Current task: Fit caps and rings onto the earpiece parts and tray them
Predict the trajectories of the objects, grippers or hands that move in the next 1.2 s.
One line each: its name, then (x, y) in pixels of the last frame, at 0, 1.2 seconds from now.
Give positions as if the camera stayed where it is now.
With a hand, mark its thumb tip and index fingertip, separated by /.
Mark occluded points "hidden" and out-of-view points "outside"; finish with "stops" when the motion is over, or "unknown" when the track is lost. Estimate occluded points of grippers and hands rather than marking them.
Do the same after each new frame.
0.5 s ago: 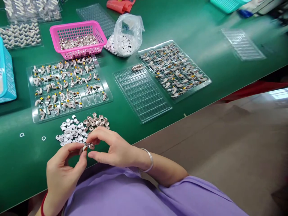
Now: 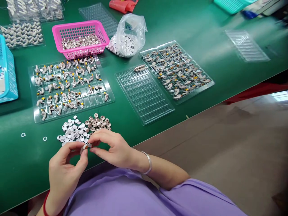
white earpiece with metallic cap: (86, 146) (82, 151)
right hand: (91, 149)/(88, 145) (87, 153)/(80, 155)

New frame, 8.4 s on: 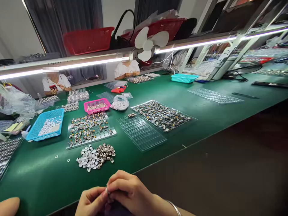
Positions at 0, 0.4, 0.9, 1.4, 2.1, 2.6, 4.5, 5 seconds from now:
white earpiece with metallic cap: (108, 191) (111, 186) (111, 184) (112, 183) (111, 180) (111, 182) (108, 179) (109, 180)
left hand: (108, 191)/(112, 194) (110, 186)/(113, 193) (112, 186)/(114, 195) (112, 183)/(113, 197) stops
right hand: (110, 195)/(106, 194) (113, 188)/(110, 184) (113, 189)/(112, 183) (113, 187)/(113, 179) (112, 183)/(113, 176) (111, 186)/(112, 178) (111, 185)/(108, 183) (111, 185)/(108, 184)

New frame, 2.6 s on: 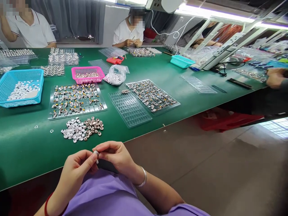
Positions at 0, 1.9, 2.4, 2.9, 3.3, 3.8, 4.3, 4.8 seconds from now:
white earpiece with metallic cap: (96, 154) (95, 153) (95, 153) (98, 155) (101, 151) (102, 152) (101, 153) (100, 154)
right hand: (97, 158)/(98, 151) (96, 158)/(94, 156) (97, 158)/(94, 158) (101, 157)/(98, 157) (103, 153)/(103, 149) (104, 156)/(105, 151) (101, 157)/(102, 152) (102, 158)/(103, 153)

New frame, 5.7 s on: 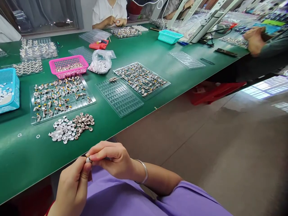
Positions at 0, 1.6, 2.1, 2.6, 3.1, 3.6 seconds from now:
white earpiece with metallic cap: (89, 161) (95, 163) (100, 154) (101, 163) (101, 171) (89, 146)
right hand: (93, 163)/(91, 165) (97, 169)/(98, 164) (99, 160)/(102, 152) (101, 169)/(106, 164) (101, 178)/(110, 174) (86, 150)/(95, 148)

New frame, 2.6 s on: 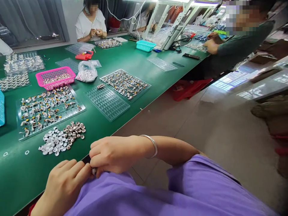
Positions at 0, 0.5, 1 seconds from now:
white earpiece with metallic cap: (94, 171) (94, 179) (81, 156)
left hand: (88, 169)/(87, 178) (88, 174)/(91, 184) (81, 161)/(82, 151)
right hand: (94, 177)/(99, 172) (94, 187)/(102, 182) (78, 161)/(87, 157)

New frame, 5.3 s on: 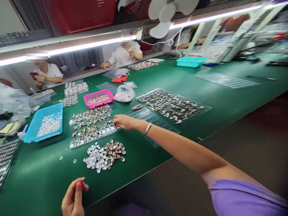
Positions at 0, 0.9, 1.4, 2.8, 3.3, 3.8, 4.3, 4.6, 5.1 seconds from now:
white earpiece with yellow tab: (117, 125) (113, 186) (112, 185) outside outside outside outside (141, 195) (135, 171)
small white round cap: hidden hidden hidden outside outside outside outside (123, 215) hidden
right hand: (116, 128)/(115, 129) (111, 195)/(107, 184) (114, 187)/(114, 190) outside outside outside outside (141, 196)/(141, 199) (133, 174)/(133, 173)

